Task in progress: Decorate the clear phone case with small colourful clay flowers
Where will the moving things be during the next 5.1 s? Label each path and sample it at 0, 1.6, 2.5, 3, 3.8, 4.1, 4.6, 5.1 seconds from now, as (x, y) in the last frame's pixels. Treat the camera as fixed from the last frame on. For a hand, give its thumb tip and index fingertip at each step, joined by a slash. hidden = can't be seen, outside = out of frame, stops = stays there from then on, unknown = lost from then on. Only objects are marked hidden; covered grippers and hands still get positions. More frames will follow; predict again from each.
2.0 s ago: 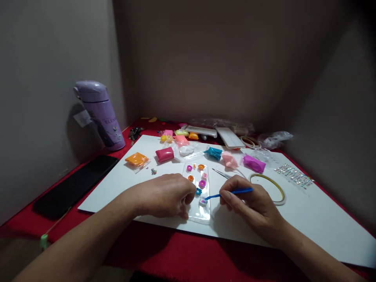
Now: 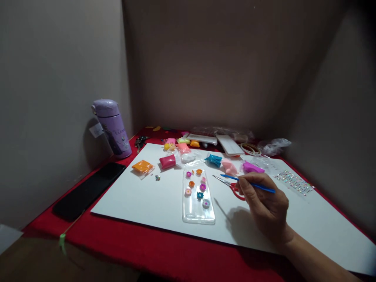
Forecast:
blue clay sculpting tool: (248, 183) (229, 189) (230, 188) (224, 190) (219, 190) (221, 191) (223, 195) (223, 195)
right hand: (242, 183)/(240, 184) (226, 191)/(221, 190) (227, 190)/(223, 186) (224, 190)/(218, 189) (224, 190)/(221, 193) (226, 189)/(221, 191) (231, 192)/(230, 197) (231, 189)/(236, 198)

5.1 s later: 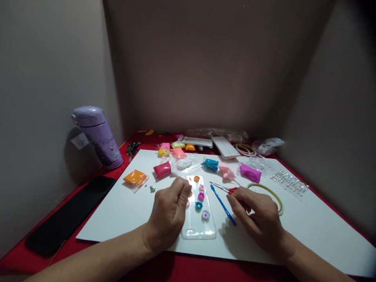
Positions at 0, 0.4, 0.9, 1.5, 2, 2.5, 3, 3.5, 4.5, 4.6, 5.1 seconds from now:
left hand: (189, 188)/(188, 200) (185, 188)/(193, 185) (187, 188)/(193, 186) (187, 185)/(185, 198) (183, 181)/(184, 194) (180, 181)/(186, 185) (179, 176)/(182, 188) (183, 180)/(184, 192) (195, 194)/(191, 206) (195, 193)/(190, 206) (177, 175)/(183, 174)
right hand: (232, 200)/(237, 210) (232, 201)/(239, 212) (235, 199)/(232, 210) (244, 194)/(236, 204) (245, 194)/(237, 204) (270, 186)/(252, 193) (267, 154)/(258, 160) (264, 133)/(261, 141) (250, 158)/(252, 166) (250, 159)/(251, 167) (253, 159)/(252, 166)

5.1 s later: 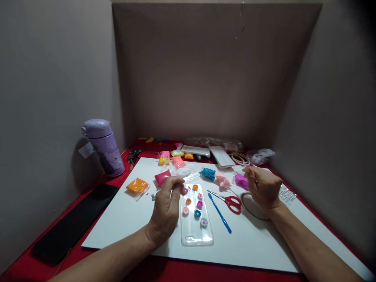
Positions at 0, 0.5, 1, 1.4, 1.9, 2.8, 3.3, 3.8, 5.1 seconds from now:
yellow-orange clay packet: (189, 156) (189, 156) (189, 156) (189, 156) (189, 156) (189, 156) (189, 156) (186, 154) (197, 183)
flat white tray-like case: (195, 150) (195, 150) (195, 150) (195, 150) (195, 150) (190, 149) (189, 144) (195, 149) (195, 149)
left hand: (179, 185)/(185, 184) (178, 181)/(181, 181) (182, 181)/(182, 189) (182, 183)/(182, 198) (177, 184)/(182, 195) (177, 187)/(184, 196) (179, 191)/(183, 201) (181, 190)/(183, 201) (200, 183)/(196, 178)
right hand: (247, 170)/(246, 176) (247, 170)/(245, 178) (244, 171)/(242, 179) (244, 164)/(239, 172) (198, 157)/(200, 157) (191, 154)/(192, 149) (192, 154)/(193, 149) (184, 155)/(186, 151) (205, 184)/(195, 180)

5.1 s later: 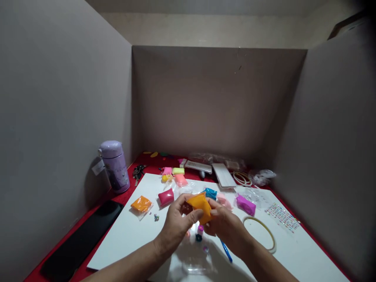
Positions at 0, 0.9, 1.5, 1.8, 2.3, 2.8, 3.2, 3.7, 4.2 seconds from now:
red-handled scissors: hidden (228, 224) (225, 216) (219, 230) (217, 237) stops
yellow-orange clay packet: (200, 208) (177, 194) (190, 214) (186, 215) (185, 216) (187, 218) stops
left hand: (204, 211)/(200, 203) (183, 190)/(181, 194) (195, 204)/(196, 208) (191, 201)/(189, 206) (193, 203)/(190, 210) (198, 208)/(192, 215) stops
right hand: (208, 211)/(198, 206) (237, 223)/(236, 226) (229, 222)/(221, 213) (225, 238)/(221, 230) (223, 243)/(218, 236) (221, 244)/(215, 238) (223, 247)/(217, 241) stops

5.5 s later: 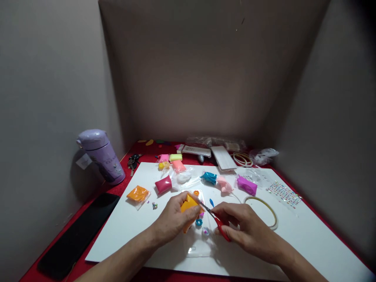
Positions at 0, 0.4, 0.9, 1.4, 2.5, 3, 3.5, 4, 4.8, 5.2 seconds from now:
red-handled scissors: (216, 218) (215, 217) (214, 217) (214, 219) (218, 211) (233, 189) (234, 209) (230, 205) (221, 200) (221, 200)
yellow-orange clay packet: (189, 210) (189, 210) (191, 211) (192, 211) (199, 204) (212, 187) (193, 192) (197, 203) (207, 207) (208, 215)
left hand: (203, 205)/(201, 207) (203, 206)/(202, 207) (203, 208)/(203, 210) (206, 214)/(205, 215) (208, 209)/(206, 211) (222, 192)/(218, 194) (202, 188)/(198, 183) (202, 192)/(200, 190) (218, 208)/(213, 202) (221, 216)/(212, 208)
right hand: (223, 226)/(218, 225) (223, 226)/(217, 224) (221, 226)/(215, 223) (222, 227)/(218, 225) (222, 218)/(218, 216) (234, 194)/(230, 192) (246, 213)/(242, 220) (242, 210)/(237, 217) (228, 201)/(222, 201) (221, 209)/(224, 220)

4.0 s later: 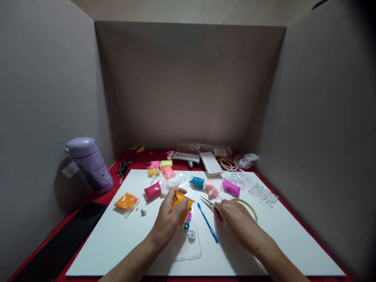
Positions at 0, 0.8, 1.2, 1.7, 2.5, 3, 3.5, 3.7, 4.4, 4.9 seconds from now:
red-handled scissors: (214, 208) (204, 202) stops
yellow-orange clay packet: (183, 206) (192, 209) (192, 216) (191, 218) (191, 218) (190, 216) (195, 209) (197, 198) stops
left hand: (188, 196)/(186, 194) (200, 209)/(197, 204) (203, 216)/(197, 210) (201, 215)/(197, 213) (203, 215)/(197, 213) (205, 219)/(199, 215) (198, 212)/(192, 198) (200, 217)/(202, 214) (196, 218)/(195, 228) (197, 216)/(195, 224)
right hand: (226, 212)/(222, 219) (211, 203)/(206, 204) (204, 211)/(207, 221) (204, 216)/(205, 223) (204, 217)/(206, 224) (203, 217)/(205, 223) (207, 214)/(211, 221) (208, 207)/(210, 217) (204, 219)/(201, 223) (212, 209)/(211, 216)

